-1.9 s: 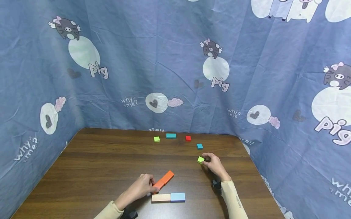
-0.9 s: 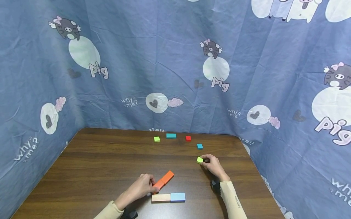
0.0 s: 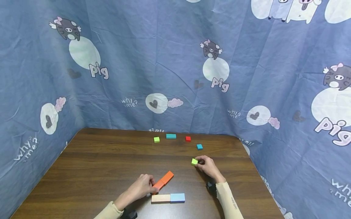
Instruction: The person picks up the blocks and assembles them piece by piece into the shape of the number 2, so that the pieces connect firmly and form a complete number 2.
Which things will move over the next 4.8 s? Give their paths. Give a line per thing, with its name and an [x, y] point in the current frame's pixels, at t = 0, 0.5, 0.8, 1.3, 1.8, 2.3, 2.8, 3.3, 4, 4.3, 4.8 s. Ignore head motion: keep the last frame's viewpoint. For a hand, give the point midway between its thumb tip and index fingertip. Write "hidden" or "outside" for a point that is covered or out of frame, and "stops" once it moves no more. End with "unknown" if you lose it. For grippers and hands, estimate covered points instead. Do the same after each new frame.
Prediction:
small lime green square block: [195, 162] [191, 163] [188, 164] [183, 165] [179, 167] [177, 168] [175, 168] stops
right hand: [190, 162] [186, 162] [184, 163] [179, 165] [175, 166] [173, 167] [172, 167] stops

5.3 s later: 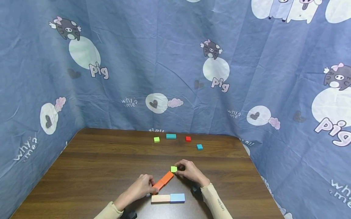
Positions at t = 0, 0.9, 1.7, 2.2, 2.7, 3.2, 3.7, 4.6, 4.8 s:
right hand: [170, 169] [172, 167] [181, 158] [187, 154] [195, 148] [198, 146] stops

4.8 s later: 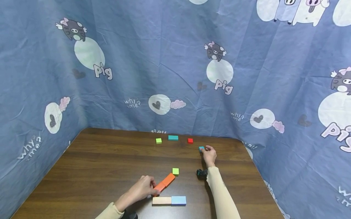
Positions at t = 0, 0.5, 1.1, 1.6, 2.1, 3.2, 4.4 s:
small teal square block: [201, 148] [202, 149] [203, 150] [200, 150] [199, 151] [194, 153] [190, 156]
right hand: [198, 147] [198, 148] [198, 149] [196, 150] [194, 150] [190, 153] [186, 155]

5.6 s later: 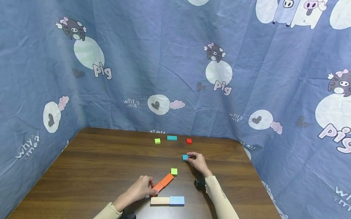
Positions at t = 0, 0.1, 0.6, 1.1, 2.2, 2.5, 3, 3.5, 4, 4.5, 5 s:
small teal square block: [185, 158] [185, 157] [184, 158] [181, 159] [177, 162] [175, 163] stops
right hand: [182, 156] [182, 156] [181, 156] [178, 157] [174, 159] [172, 160] stops

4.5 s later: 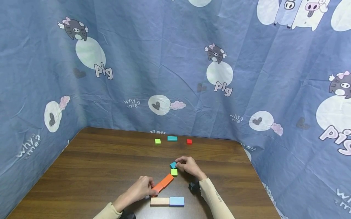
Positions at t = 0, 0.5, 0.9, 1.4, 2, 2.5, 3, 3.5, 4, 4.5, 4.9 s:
right hand: [172, 162] [171, 162] [173, 161] [177, 158] [183, 151] [186, 146] [187, 144] [187, 141] [186, 140] stops

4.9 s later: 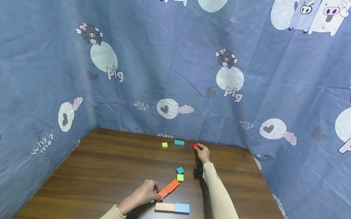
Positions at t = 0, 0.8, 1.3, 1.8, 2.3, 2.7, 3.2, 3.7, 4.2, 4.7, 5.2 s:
small red square block: [195, 147] [195, 148] [195, 149] [194, 150] [192, 152] [190, 154] [188, 156] [185, 157] [183, 158] [181, 160] [177, 162]
right hand: [191, 145] [191, 146] [191, 148] [190, 149] [188, 151] [187, 153] [185, 154] [182, 156] [180, 157] [178, 158] [175, 160]

